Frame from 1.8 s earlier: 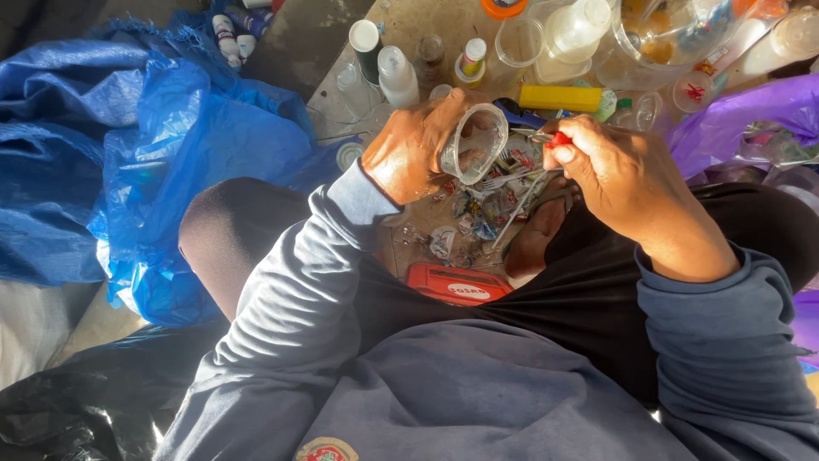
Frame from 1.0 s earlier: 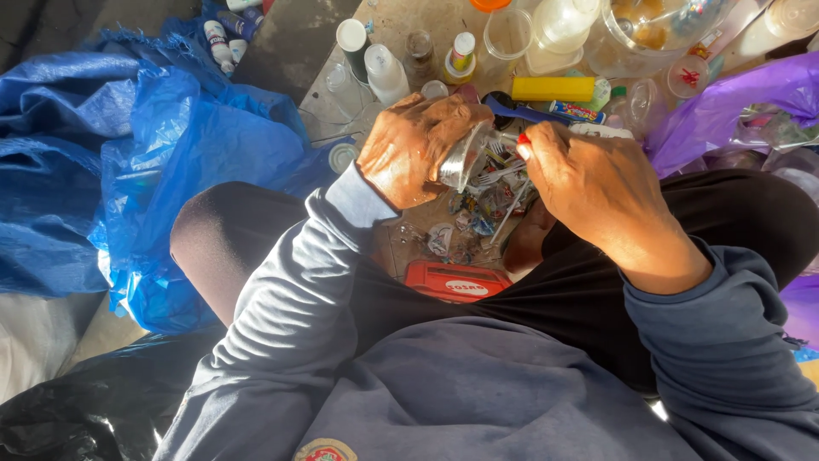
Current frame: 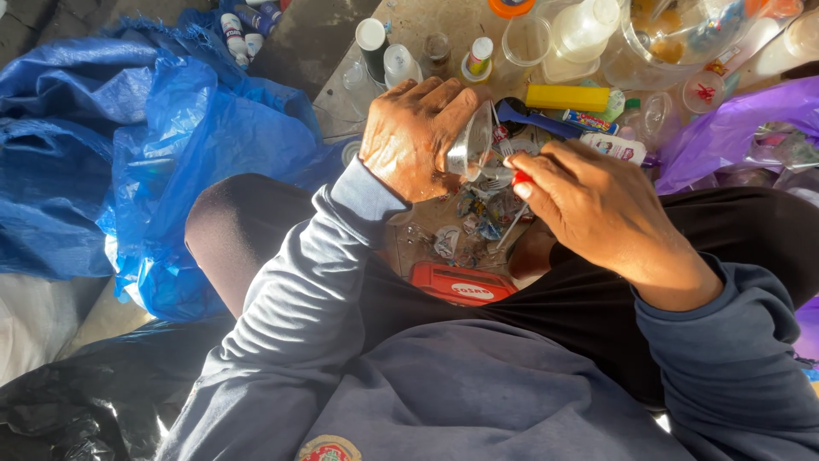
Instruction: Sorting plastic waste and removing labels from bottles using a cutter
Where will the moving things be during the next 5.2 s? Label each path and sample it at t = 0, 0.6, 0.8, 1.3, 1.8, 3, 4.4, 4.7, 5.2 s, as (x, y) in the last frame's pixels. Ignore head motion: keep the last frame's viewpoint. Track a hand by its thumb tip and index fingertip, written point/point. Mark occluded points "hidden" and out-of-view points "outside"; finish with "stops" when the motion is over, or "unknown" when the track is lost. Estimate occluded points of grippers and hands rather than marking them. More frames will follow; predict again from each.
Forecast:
red utility cutter: (518, 177) (522, 173) (545, 144) (546, 194) (544, 217) (560, 192) (593, 160) (563, 172) (545, 187)
small clear plastic cup: (467, 145) (468, 149) (471, 152) (478, 165) (476, 176) (472, 160) (502, 149) (496, 156) (488, 161)
left hand: (479, 150)/(480, 91) (483, 165)/(487, 93) (485, 168)/(490, 96) (497, 211)/(503, 149) (486, 224)/(513, 161) (479, 216)/(504, 141) (490, 185)/(482, 134) (480, 166)/(477, 140) (456, 145)/(468, 149)
right hand: (526, 185)/(516, 155) (532, 173)/(523, 148) (550, 144)/(551, 119) (504, 205)/(499, 189) (505, 219)/(506, 218) (547, 208)/(545, 181) (536, 177)/(544, 139) (524, 184)/(522, 180) (515, 192)/(530, 197)

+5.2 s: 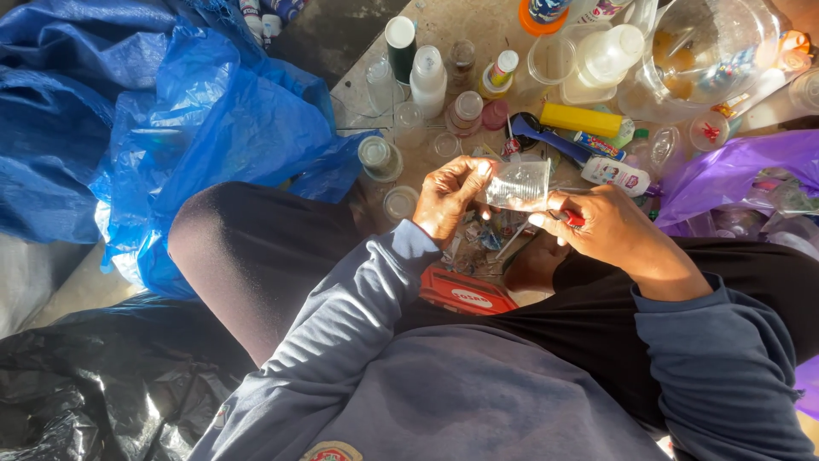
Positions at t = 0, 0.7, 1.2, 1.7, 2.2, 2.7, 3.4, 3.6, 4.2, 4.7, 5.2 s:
red utility cutter: (571, 218) (629, 202) (640, 198) (634, 192) (639, 196) (627, 188) (658, 190) (815, 240) (735, 321) (776, 246) (768, 336)
small clear plastic cup: (517, 186) (412, 151) (406, 109) (427, 49) (425, 61) hidden hidden hidden hidden hidden hidden
left hand: (487, 166)/(496, 170) (416, 161)/(409, 134) (406, 115)/(394, 88) (424, 65)/(426, 32) (413, 64)/(423, 54) (424, 58)/(432, 43) (432, 43)/outside (387, 71)/outside unknown
right hand: (541, 218)/(554, 225) (614, 208)/(607, 165) (611, 202)/(619, 158) (617, 198)/(620, 157) (630, 205)/(618, 158) (612, 200)/(607, 161) (639, 200)/(648, 160) (784, 218)/outside (720, 318)/(731, 317) (760, 229)/(779, 237) (792, 314)/(782, 312)

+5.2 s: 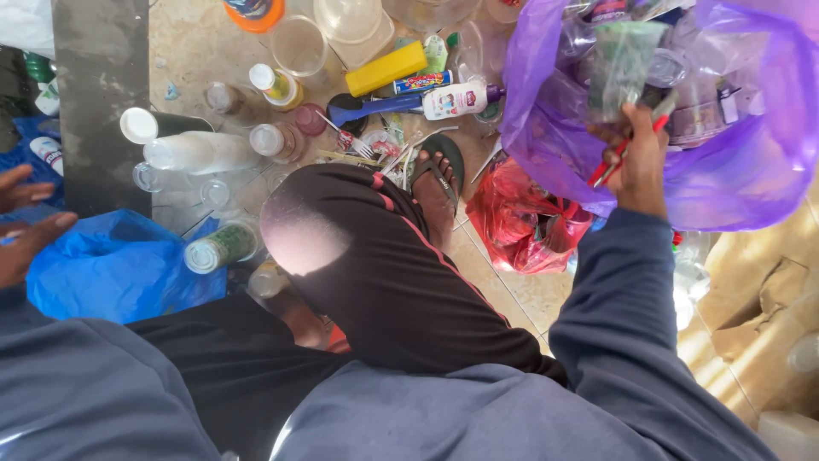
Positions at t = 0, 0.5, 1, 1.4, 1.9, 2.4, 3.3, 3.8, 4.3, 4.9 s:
red utility cutter: (630, 145) (508, 142) (267, 176) (209, 203) (172, 239) (177, 238) (191, 200) (182, 256) (189, 237) (203, 207)
green-printed plastic cup: (622, 70) (455, 69) (103, 234) (188, 208) (118, 225) (119, 223) (157, 238) (148, 262) (182, 285) (171, 224)
green film lid: (630, 28) (438, 28) (104, 222) (196, 198) (159, 215) (128, 214) (164, 221) (151, 243) (172, 237) (173, 208)
left hand: (60, 224)/(21, 164) (240, 245)/(106, 130) (175, 250)/(26, 180) (220, 219)/(135, 173) (149, 207)/(110, 182) (129, 215)/(64, 192) (203, 260)/(114, 205) (195, 284)/(184, 235) (175, 250)/(197, 238) (252, 269)/(93, 192)
right hand: (633, 109)/(627, 112) (455, 134)/(462, 78) (240, 197)/(242, 172) (215, 227)/(203, 185) (192, 251)/(134, 224) (208, 234)/(145, 227) (205, 232)/(152, 202) (173, 282)/(183, 274) (204, 291)/(182, 248) (209, 242)/(209, 226)

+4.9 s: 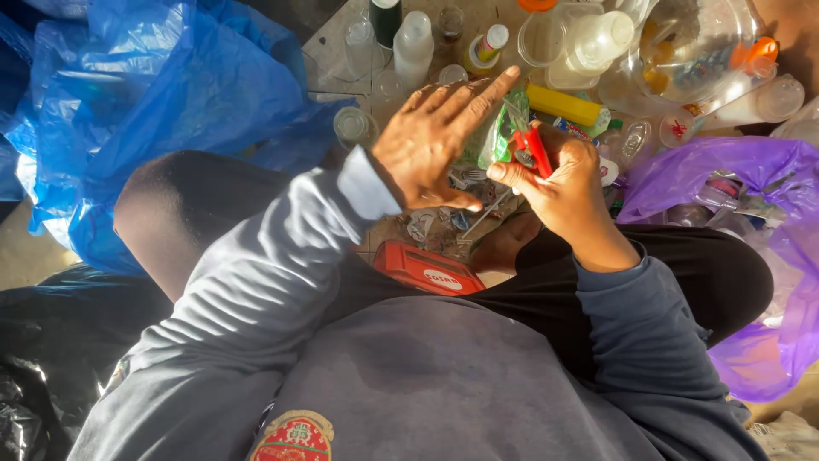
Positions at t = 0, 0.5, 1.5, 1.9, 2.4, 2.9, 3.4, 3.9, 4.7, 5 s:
red utility cutter: (535, 149) (546, 159) (559, 155) (516, 171) (569, 170) (554, 190) (541, 182) (546, 170) (552, 148) (531, 175)
green-printed plastic cup: (490, 132) (492, 143) (478, 112) (488, 111) (498, 144) (492, 170) (482, 176) (471, 191) (484, 163) (485, 185)
green film lid: (509, 125) (516, 133) (491, 111) (502, 111) (521, 140) (519, 164) (508, 173) (505, 170) (508, 161) (502, 183)
left hand: (475, 208)/(505, 67) (495, 179)/(498, 109) (473, 131)/(482, 59) (480, 121)/(497, 57) (483, 183)/(508, 89) (498, 199)/(518, 150) (498, 204)/(522, 131) (496, 176)/(510, 156) (469, 213)/(525, 125) (483, 211)/(501, 139)
right hand: (497, 170)/(520, 164) (504, 166)/(514, 162) (557, 176)/(563, 152) (528, 187)/(528, 180) (524, 200)/(533, 155) (501, 192)/(519, 189) (501, 196)/(519, 195) (505, 198)/(515, 193) (513, 179)/(513, 167) (501, 200)/(509, 190)

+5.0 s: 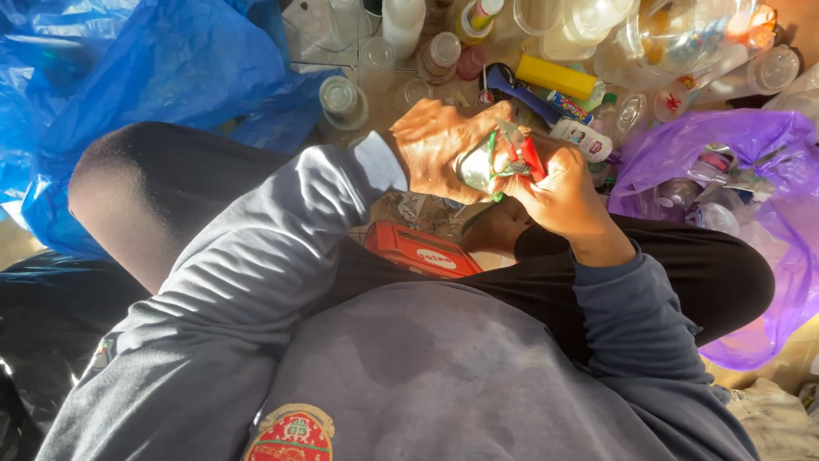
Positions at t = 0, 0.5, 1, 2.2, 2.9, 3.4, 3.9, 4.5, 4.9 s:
red utility cutter: (526, 155) (585, 180) (561, 156) (549, 171) (576, 112) (566, 119) (574, 119) (564, 131) (573, 123)
green-printed plastic cup: (479, 166) (458, 144) (479, 129) (489, 154) (491, 135) (506, 175) (525, 166) (476, 146) (484, 169)
green film lid: (496, 164) (526, 187) (530, 178) hidden hidden hidden hidden hidden hidden
left hand: (477, 193)/(495, 118) (461, 177)/(466, 105) (474, 183)/(524, 69) (494, 191)/(487, 142) (480, 165)/(486, 113) (497, 213)/(518, 155) (499, 199)/(521, 156) (465, 185)/(485, 127) (476, 185)/(492, 139)
right hand: (495, 182)/(503, 171) (548, 193)/(547, 188) (527, 222)/(535, 164) (547, 146)/(545, 165) (548, 125)/(552, 128) (540, 142)/(541, 149) (566, 145)/(561, 129) (566, 152)/(568, 145) (545, 149)/(559, 139)

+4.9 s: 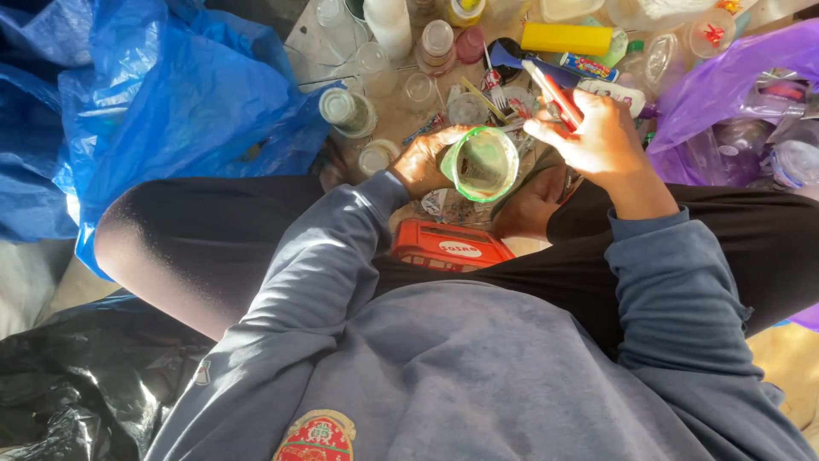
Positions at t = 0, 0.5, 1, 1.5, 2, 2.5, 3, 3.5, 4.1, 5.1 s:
red utility cutter: (557, 96) (545, 86) (546, 89) (633, 91) (667, 104) (661, 118) (577, 123) (613, 117) (614, 94) (633, 94)
green-printed plastic cup: (481, 164) (503, 149) (495, 129) (488, 158) (505, 164) (512, 135) (532, 147) (442, 113) (349, 119) (348, 116)
left hand: (477, 181)/(483, 133) (469, 191)/(478, 135) (470, 153)/(473, 115) (483, 171)/(486, 119) (479, 177)/(500, 150) (487, 162)/(500, 110) (524, 153)/(531, 113) (447, 124)/(443, 68) (347, 135)/(343, 95) (357, 126)/(330, 74)
right hand: (534, 130)/(548, 116) (529, 140)/(541, 108) (519, 137)/(528, 113) (593, 125)/(624, 98) (623, 141)/(664, 102) (615, 143)/(657, 136) (542, 173)/(565, 128) (566, 146)/(588, 105) (580, 117)/(598, 99) (593, 119)/(618, 117)

